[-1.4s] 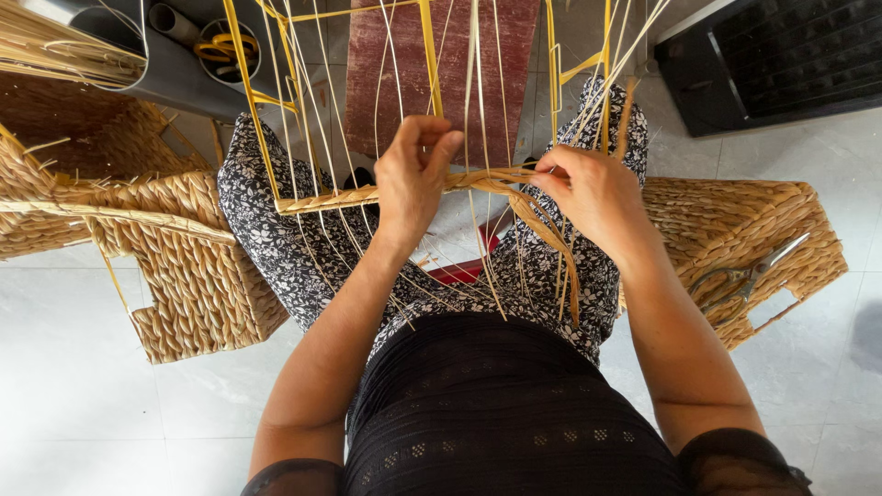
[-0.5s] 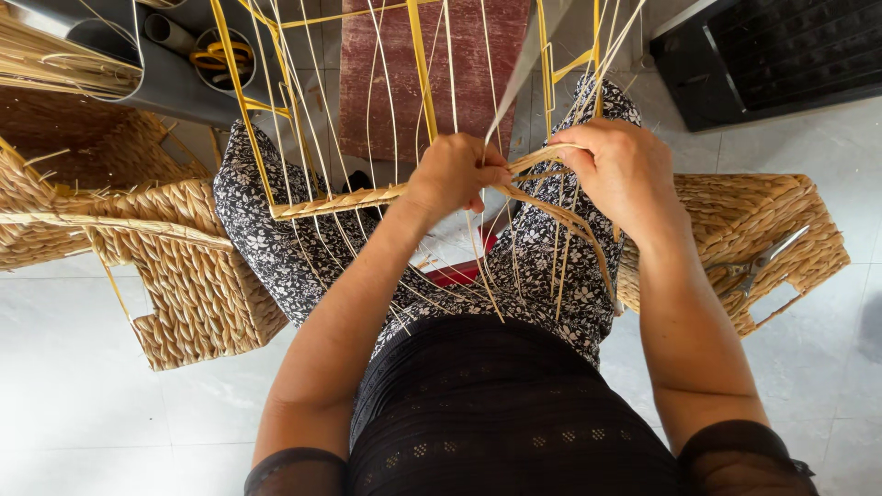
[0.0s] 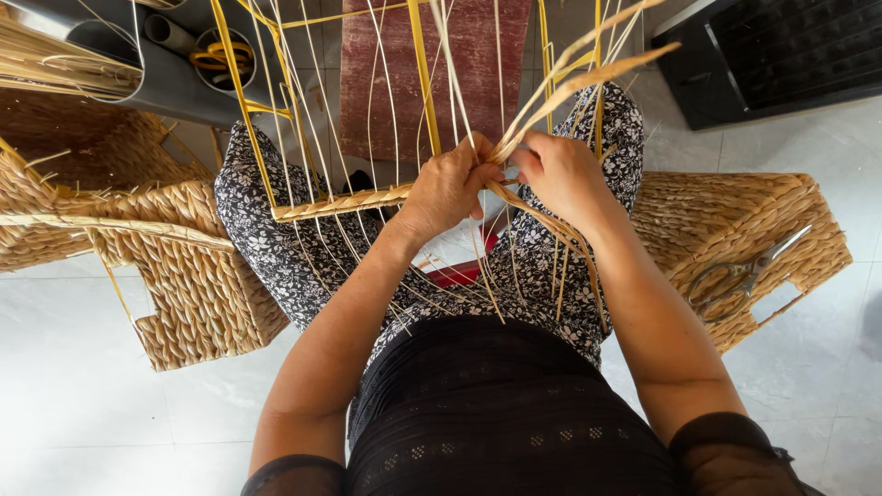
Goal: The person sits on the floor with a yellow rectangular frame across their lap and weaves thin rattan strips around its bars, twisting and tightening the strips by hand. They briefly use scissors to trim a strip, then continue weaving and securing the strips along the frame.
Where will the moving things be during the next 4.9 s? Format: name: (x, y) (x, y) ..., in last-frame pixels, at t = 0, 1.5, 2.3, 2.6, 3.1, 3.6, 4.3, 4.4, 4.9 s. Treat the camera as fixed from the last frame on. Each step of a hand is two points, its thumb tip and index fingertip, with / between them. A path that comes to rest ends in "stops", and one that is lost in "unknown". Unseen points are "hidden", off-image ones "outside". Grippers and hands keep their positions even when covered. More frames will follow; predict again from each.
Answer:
left hand: (497, 168)/(487, 167) (464, 135)/(464, 129) (516, 159)/(503, 159) (509, 158)/(497, 159) (511, 163)/(502, 158) (516, 165)/(509, 150) (508, 145)/(512, 161) (503, 139)/(503, 145) (525, 151)/(514, 149)
right hand: (518, 153)/(514, 148) (543, 176)/(552, 170) (540, 155)/(542, 145) (572, 155)/(567, 147) (569, 112)/(561, 108) (542, 130)/(531, 134) (544, 177)/(558, 173) (543, 175)/(558, 173) (532, 210)/(558, 189)

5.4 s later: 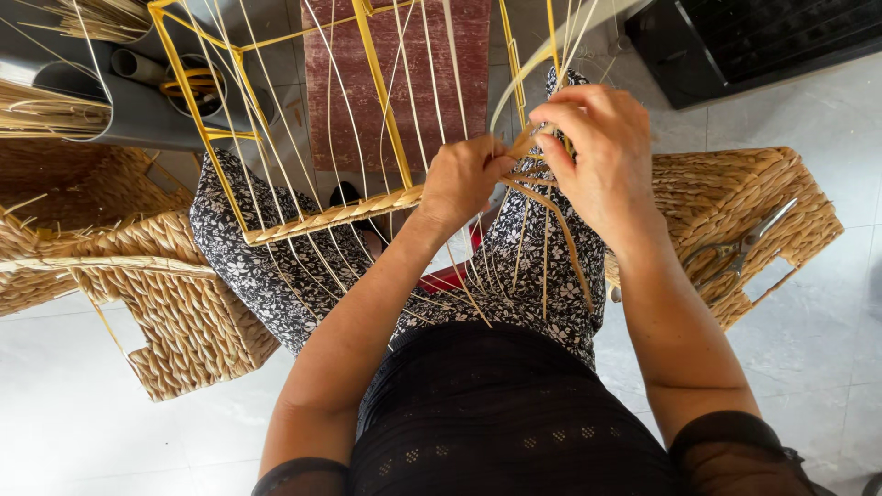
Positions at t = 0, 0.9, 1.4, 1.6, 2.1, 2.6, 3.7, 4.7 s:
left hand: (516, 160)/(505, 163) (498, 154)/(496, 153) (526, 154)/(524, 151) (521, 147)/(522, 155) (493, 146)/(483, 140) (521, 151)/(515, 146) (523, 149)/(518, 149) (510, 144)/(505, 137)
right hand: (543, 140)/(543, 132) (548, 132)/(537, 135) (534, 164)/(553, 142) (542, 171)/(554, 159) (553, 159)/(564, 151) (553, 177)/(551, 169) (587, 123)/(576, 126) (558, 158)/(570, 153)

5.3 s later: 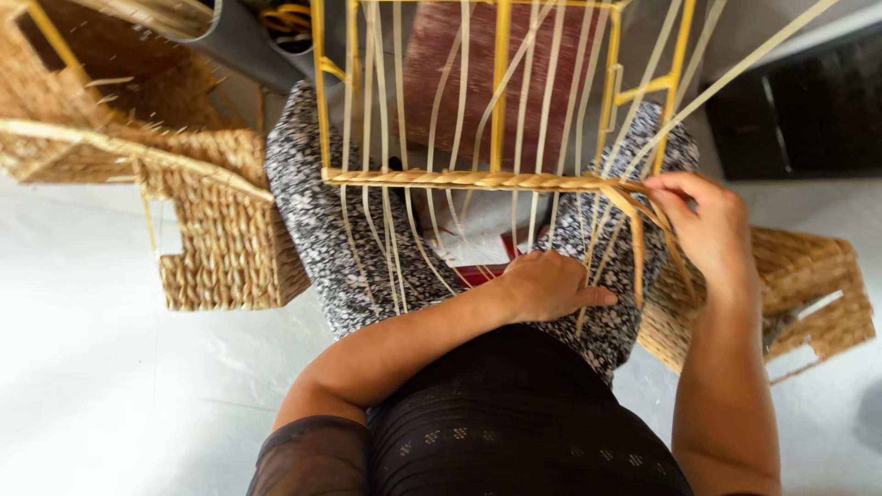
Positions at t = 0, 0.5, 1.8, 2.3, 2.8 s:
yellow wire basket frame with woven strips: (498, 85) (537, 66) (456, 101) (440, 101) (441, 101)
long tan weaving strip: (110, 142) (125, 139) (840, 266) (627, 188) (655, 207)
left hand: (608, 294)/(560, 299) (281, 191)/(276, 173) (553, 208)/(558, 197) (584, 180)/(582, 173) (582, 180)/(575, 172)
right hand: (656, 193)/(653, 180) (755, 181)/(760, 169) unknown

